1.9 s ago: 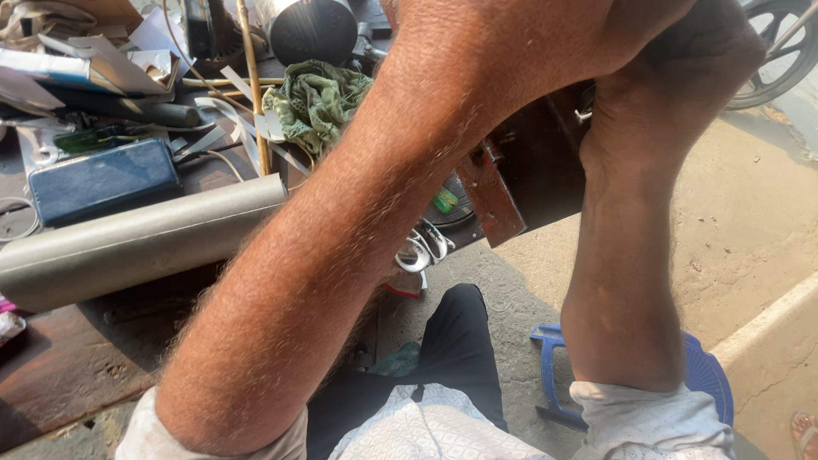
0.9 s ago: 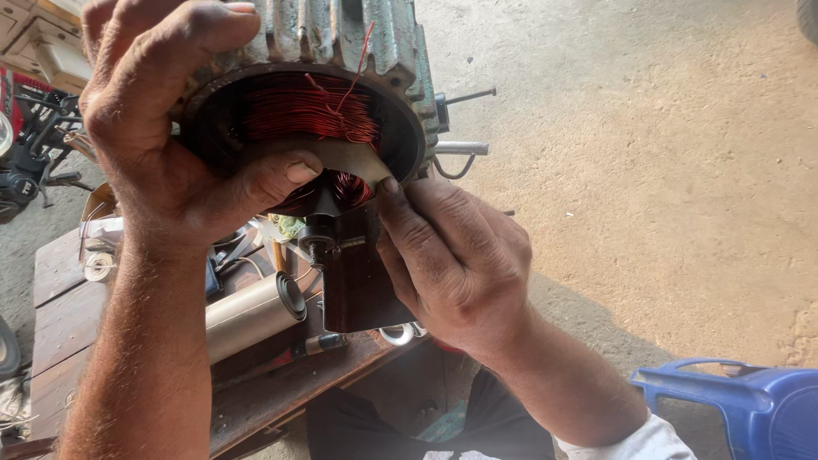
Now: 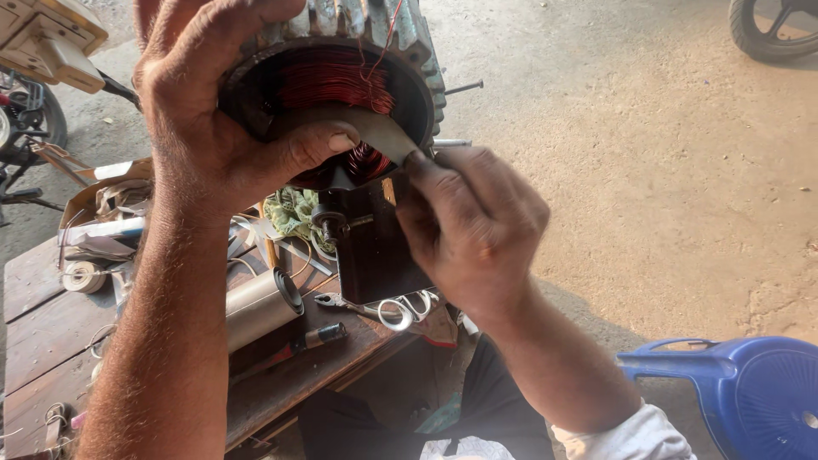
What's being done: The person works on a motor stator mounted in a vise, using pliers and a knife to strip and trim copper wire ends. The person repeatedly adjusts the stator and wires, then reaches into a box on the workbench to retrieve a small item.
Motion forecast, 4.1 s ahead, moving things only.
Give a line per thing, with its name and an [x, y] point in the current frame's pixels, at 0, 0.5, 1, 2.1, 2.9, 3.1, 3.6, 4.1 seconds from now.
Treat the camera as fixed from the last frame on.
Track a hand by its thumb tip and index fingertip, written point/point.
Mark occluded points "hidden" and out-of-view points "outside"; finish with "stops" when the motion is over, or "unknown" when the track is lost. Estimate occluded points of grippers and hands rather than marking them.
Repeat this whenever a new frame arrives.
finned motor stator with copper windings: [330, 79] [325, 80] [330, 84] [308, 90] [330, 90] [330, 93] [336, 86] [334, 85]
dark metal swivel vise stand: [373, 243] [362, 244] [366, 250] [351, 252] [371, 254] [376, 252] [379, 242] [373, 242]
grey insulation paper strip: [358, 125] [354, 124] [351, 131] [344, 124] [347, 122] [348, 125] [352, 117] [338, 118]
left hand: [343, 153]/[285, 24] [328, 126]/[286, 21] [314, 116]/[287, 17] [322, 146]/[276, 42] [331, 157]/[280, 21] [329, 170]/[281, 22] [323, 163]/[281, 28] [318, 160]/[279, 39]
right hand: [397, 171]/[409, 157] [384, 178]/[384, 128] [362, 194]/[396, 114] [379, 194]/[373, 132] [381, 177]/[403, 130] [407, 156]/[416, 149] [395, 152]/[399, 132] [390, 140]/[383, 123]

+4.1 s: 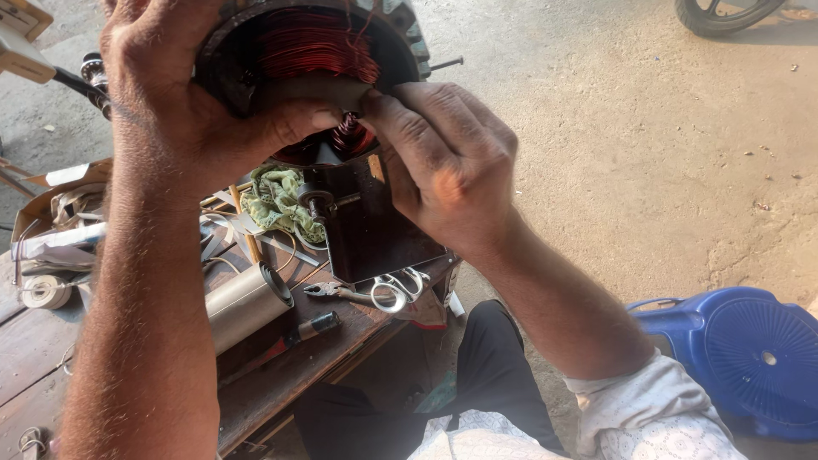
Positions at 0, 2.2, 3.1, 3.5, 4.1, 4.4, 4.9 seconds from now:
finned motor stator with copper windings: [313, 57] hidden hidden [306, 94] [288, 81] [290, 53] [276, 90]
dark metal swivel vise stand: [364, 220] [367, 149] [340, 198] [329, 219] [341, 225] [380, 237] [379, 245]
grey insulation paper strip: [320, 92] hidden hidden [380, 85] [323, 67] stops
left hand: [300, 139]/[252, 9] [277, 106]/[263, 93] unknown
right hand: [374, 114]/[367, 94] [454, 46]/[459, 35] [476, 117]/[488, 88] [442, 120]/[446, 95] [363, 159]/[337, 75] [287, 231]/[189, 168] [300, 170]/[264, 99]

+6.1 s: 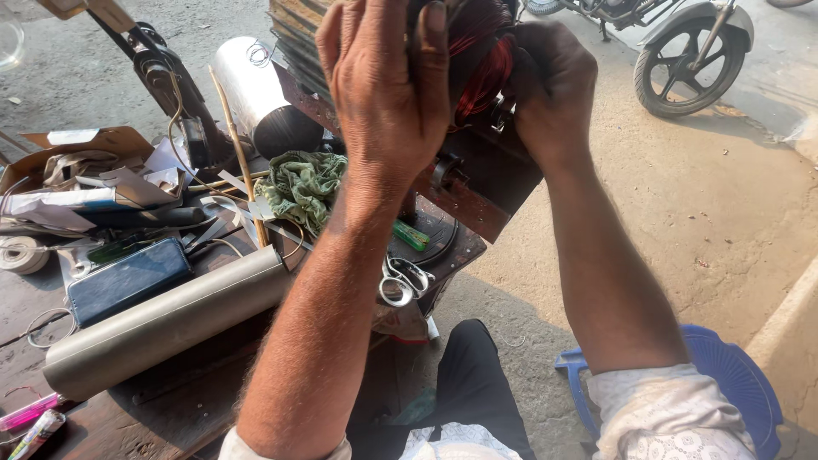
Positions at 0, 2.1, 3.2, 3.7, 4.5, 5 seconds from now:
finned motor stator with copper windings: [403, 45] [432, 55] [439, 30] [426, 44] [420, 80] [395, 69]
dark metal swivel vise stand: [473, 172] [466, 165] [443, 197] [426, 212] [427, 224] [414, 215]
grey insulation paper strip: [470, 57] [444, 69] stops
left hand: [431, 11]/outside [392, 11]/[377, 6] outside outside [337, 99]/[311, 45] [381, 151]/[331, 118]
right hand: [519, 53]/[508, 49] [548, 12]/[544, 8] outside outside [543, 85]/[558, 46] [413, 146]/[511, 13]

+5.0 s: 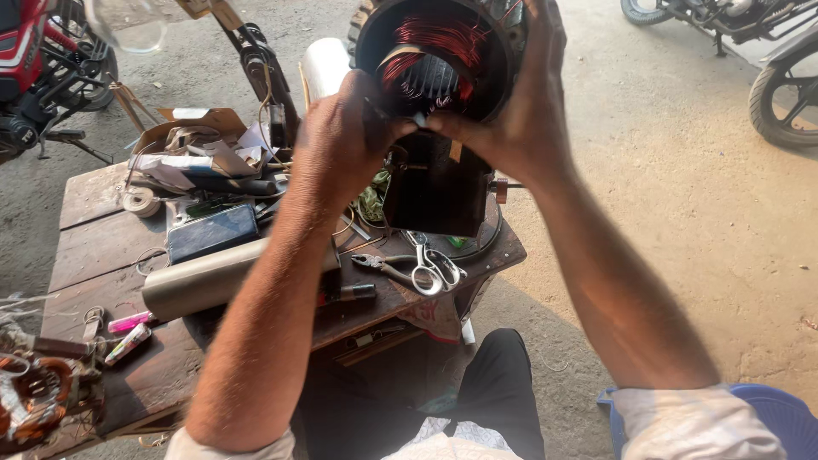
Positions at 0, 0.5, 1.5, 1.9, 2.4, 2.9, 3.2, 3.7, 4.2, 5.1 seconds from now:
dark metal swivel vise stand: [437, 185] [447, 185] [444, 201] stops
dark-handled pliers: [383, 264] [383, 264] [383, 264] [383, 264] [383, 264] [383, 264] [383, 264] [383, 264] [383, 264] [467, 293]
left hand: [414, 124]/[374, 93] [413, 133]/[365, 104] [465, 70]/[459, 41] [468, 69]/[467, 47] [477, 68]/[477, 53] [499, 50]/[502, 29] [481, 55]/[474, 28] [512, 40]/[488, 0] [349, 224]/[345, 223] [433, 297]/[455, 292]
right hand: [445, 124]/[541, 3] [438, 136]/[549, 21] [488, 65]/[491, 46] [477, 77]/[490, 75] [507, 75]/[504, 72] [425, 93]/[423, 85] [408, 101]/[408, 92] [455, 145]/[457, 136] [512, 264]/[519, 254] [473, 297]/[476, 272]

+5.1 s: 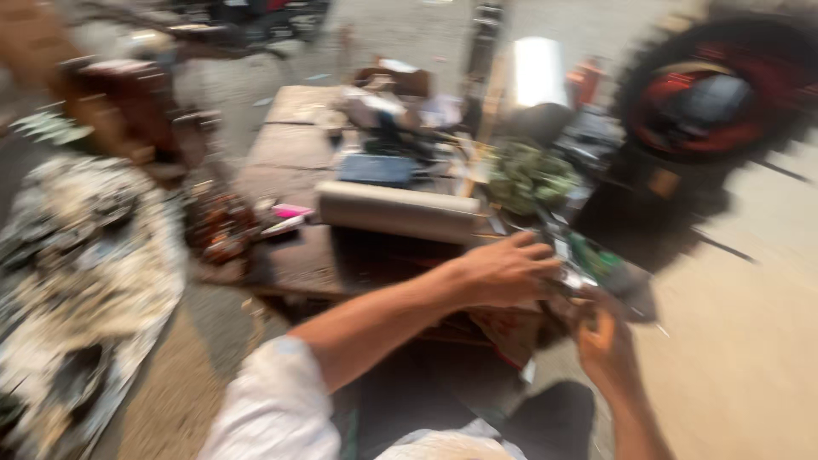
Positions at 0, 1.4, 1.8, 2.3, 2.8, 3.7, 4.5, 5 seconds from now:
dark-handled pliers: [569, 304] [776, 355] outside [802, 196] outside outside [809, 162] [806, 164]
left hand: [529, 295]/[552, 300] [662, 156]/[682, 127] [736, 104]/[765, 60] [746, 102]/[764, 95] [759, 100]/[773, 97] [741, 86]/outside [736, 92]/outside [728, 93]/[802, 3]
right hand: [568, 312]/[581, 291] [730, 372]/[727, 339] [757, 279]/[785, 262] [726, 244]/[728, 230] [765, 228]/outside [767, 249]/[756, 248] [734, 214]/[722, 218] [754, 214]/[724, 225]

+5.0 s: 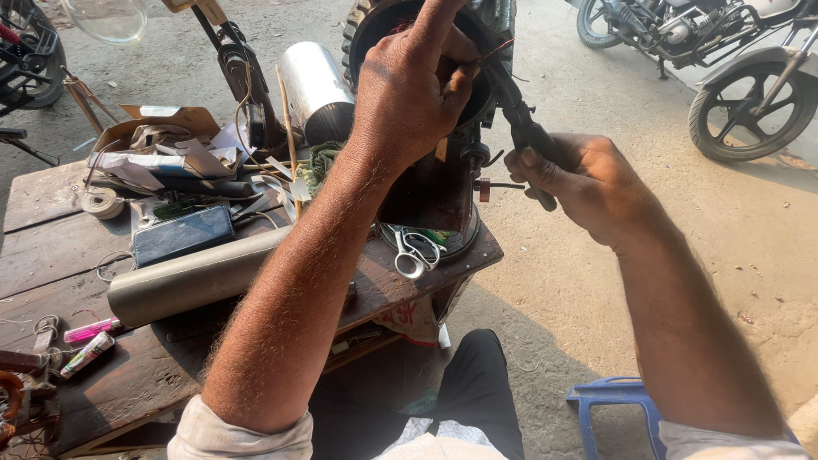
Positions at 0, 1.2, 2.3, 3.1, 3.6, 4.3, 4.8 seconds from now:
dark-handled pliers: [520, 121] [522, 118] [611, 64] [541, 95] [555, 93] [441, 296] [361, 252]
left hand: [467, 68]/outside [473, 69]/outside [470, 60]/outside [478, 62]/[471, 19] [479, 63]/[472, 32] [438, 108]/[430, 79] [299, 265]/[289, 229]
right hand: [523, 162]/[516, 173] [518, 156]/[538, 166] [600, 115]/[632, 93] [532, 133]/[563, 133] [542, 134]/[566, 132] [445, 323]/[453, 311] [346, 310]/[344, 289]

